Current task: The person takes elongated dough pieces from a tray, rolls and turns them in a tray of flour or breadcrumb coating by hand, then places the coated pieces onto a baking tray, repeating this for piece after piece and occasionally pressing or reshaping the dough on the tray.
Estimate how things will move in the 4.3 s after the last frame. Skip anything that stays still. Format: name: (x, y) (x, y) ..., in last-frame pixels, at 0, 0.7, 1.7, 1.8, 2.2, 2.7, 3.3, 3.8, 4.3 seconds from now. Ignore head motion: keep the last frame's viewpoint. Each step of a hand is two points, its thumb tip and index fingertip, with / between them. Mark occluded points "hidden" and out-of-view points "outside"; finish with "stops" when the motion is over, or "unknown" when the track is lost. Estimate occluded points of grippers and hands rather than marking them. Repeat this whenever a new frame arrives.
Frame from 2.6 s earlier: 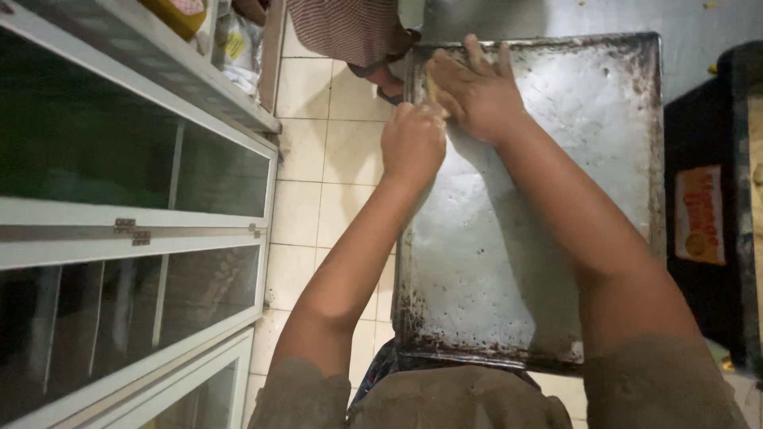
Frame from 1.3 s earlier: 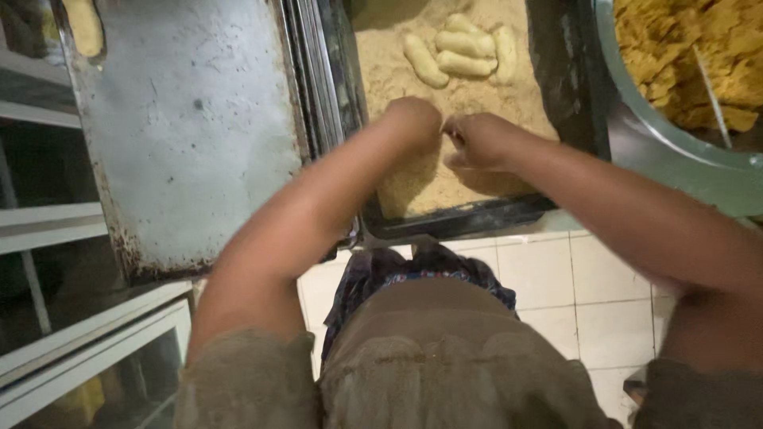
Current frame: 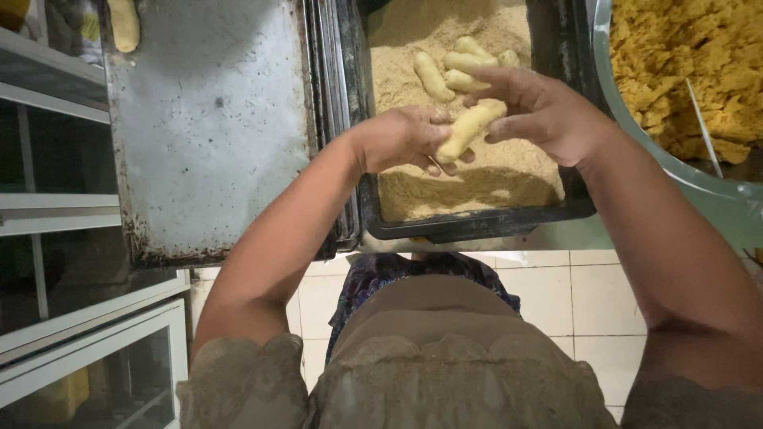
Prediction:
elongated dough piece: (470, 129) (502, 85) (186, 6) (188, 6) (189, 5) (184, 12) (161, 15) stops
left hand: (451, 125)/(469, 132) (499, 126)/(489, 93) (253, 73)/(233, 38) (253, 64)/(238, 36) (266, 65)/(227, 28) (262, 66)/(228, 31) (252, 61)/(221, 11) (458, 115)/(459, 77) (450, 182)/(450, 170)
right hand: (489, 129)/(471, 89) (508, 104)/(512, 70) outside outside outside (208, 16)/outside (210, 3)/outside (466, 138)/(487, 115) (465, 181)/(458, 173)

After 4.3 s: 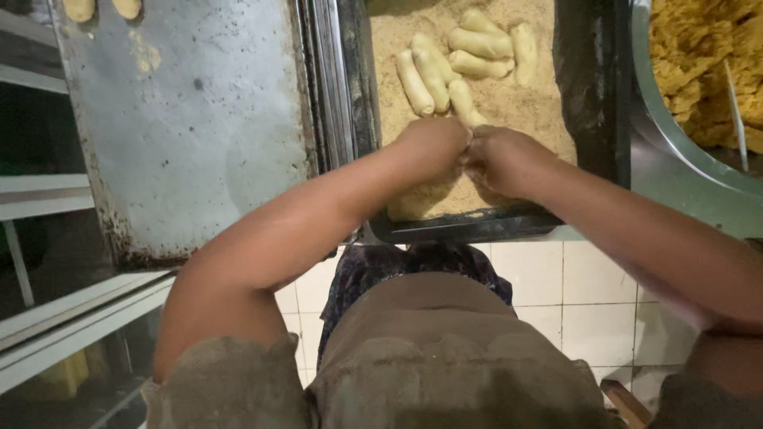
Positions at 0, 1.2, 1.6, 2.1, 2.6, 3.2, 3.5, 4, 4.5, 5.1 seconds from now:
elongated dough piece: hidden (469, 122) (469, 132) (533, 127) outside outside outside outside outside outside
left hand: (450, 169)/(451, 156) (451, 152)/(470, 104) (448, 142)/(467, 93) (472, 170)/(492, 116) (264, 54)/outside (268, 43)/outside (274, 35)/outside (266, 38)/outside (240, 40)/outside (467, 151)/(478, 129)
right hand: (467, 169)/(459, 160) (524, 55)/(492, 65) (485, 102)/(486, 97) (534, 121)/(536, 96) outside outside outside outside unknown

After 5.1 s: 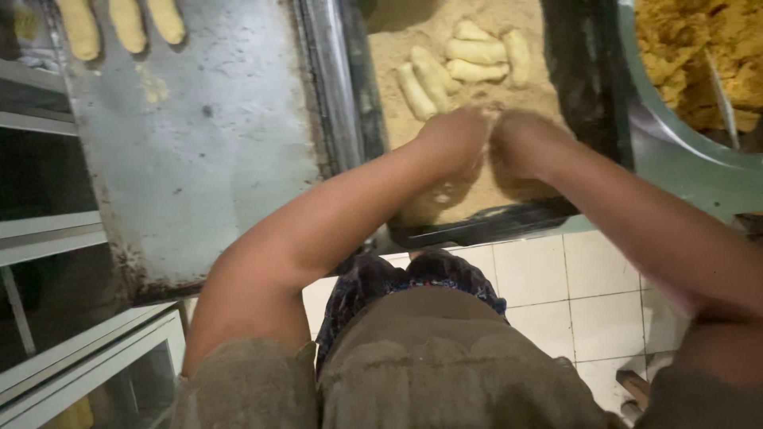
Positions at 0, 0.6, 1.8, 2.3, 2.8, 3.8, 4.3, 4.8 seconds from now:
elongated dough piece: hidden (474, 150) (493, 59) outside outside (219, 1) (202, 11) (202, 11)
left hand: (469, 156)/(477, 134) (453, 190)/(448, 167) (418, 128)/(411, 81) (282, 74)/(253, 26) (296, 56)/(265, 14) (287, 61)/(275, 40) (432, 94)/(444, 62) (453, 143)/(450, 131)
right hand: (499, 151)/(498, 140) (482, 146)/(489, 146) (489, 71)/(481, 43) outside outside unknown

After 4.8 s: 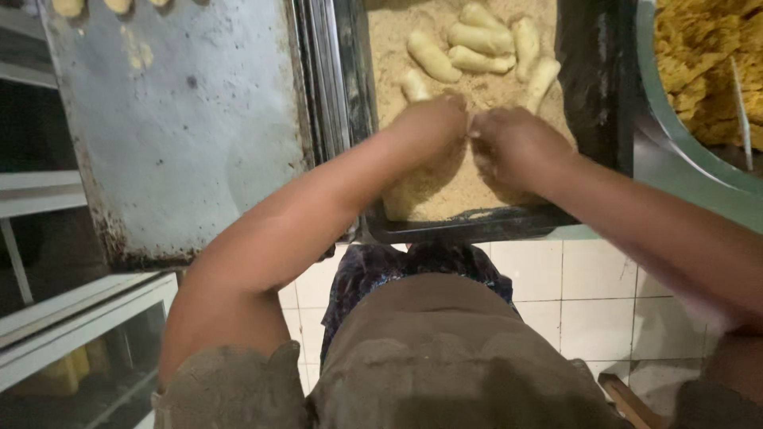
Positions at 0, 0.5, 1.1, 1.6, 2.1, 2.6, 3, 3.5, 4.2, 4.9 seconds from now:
elongated dough piece: hidden (465, 160) (465, 144) (480, 118) (500, 121) (496, 146) (513, 122) (526, 101) outside outside
left hand: (456, 133)/(455, 120) (457, 165)/(437, 146) (464, 150)/(464, 148) (465, 81)/(482, 108) (476, 156)/(480, 118) (481, 187)/(498, 125) (486, 136)/(501, 119) (427, 158)/(435, 112) (336, 44)/outside (345, 20)/outside
right hand: (486, 159)/(480, 137) (482, 173)/(479, 151) (502, 101)/(493, 99) (502, 129)/(488, 91) (533, 122)/(511, 74) (528, 142)/(508, 104) (556, 89)/(532, 93) (531, 92)/(519, 78) outside outside

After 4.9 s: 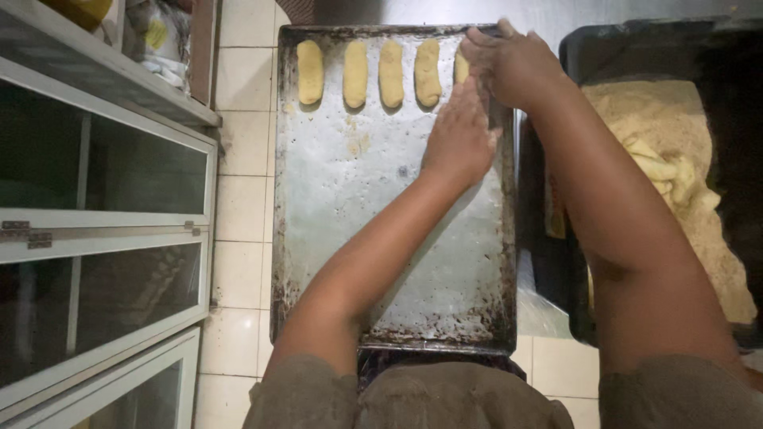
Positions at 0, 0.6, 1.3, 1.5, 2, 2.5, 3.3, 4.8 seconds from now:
elongated dough piece: (463, 67) (459, 91) stops
elongated dough piece: (600, 208) (600, 208) (591, 251) (595, 270) (649, 236) (670, 227) (343, 149) (305, 159)
left hand: (496, 131)/(473, 85) (498, 164)/(513, 122) (556, 271)/(549, 254) (562, 283)/(556, 260) (629, 246)/(624, 214) (653, 250)/(629, 199) (358, 149)/(336, 142) (365, 203)/(352, 161)

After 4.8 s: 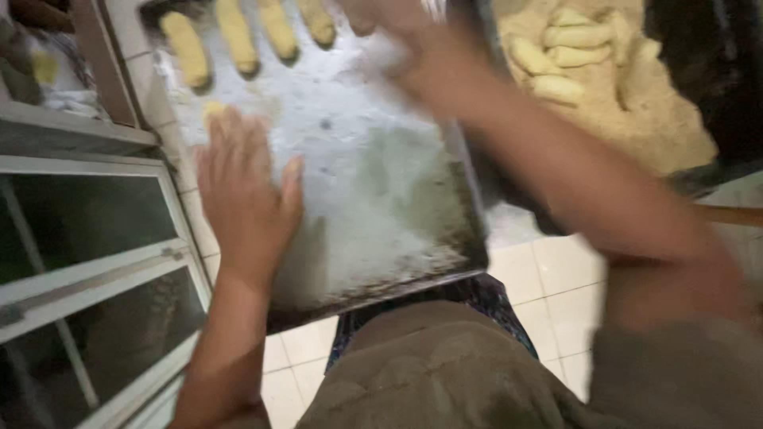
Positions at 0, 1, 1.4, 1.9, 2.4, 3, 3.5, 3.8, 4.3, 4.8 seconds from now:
elongated dough piece: (557, 89) (560, 139) (586, 90) (602, 71) (608, 42) (283, 117) (270, 116) (268, 113) (269, 128) (269, 128)
left hand: (307, 163)/(274, 122) (525, 178)/(516, 165) (578, 68)/(574, 91) (561, 68)/(562, 70) (526, 112)/(513, 67) (309, 157)/(287, 123) (338, 157)/(319, 131) (342, 165)/(314, 136) (337, 182)/(315, 152) (533, 146)/(561, 99)
right hand: (355, 78)/(350, 20) (558, 148)/(545, 154) (582, 95)/(557, 84) (615, 50)/(587, 38) (594, 39)/(580, 21) (305, 90)/(286, 85) (321, 131)/(292, 101) (317, 124)/(292, 103) (302, 137)/(267, 101) (596, 98)/(639, 81)

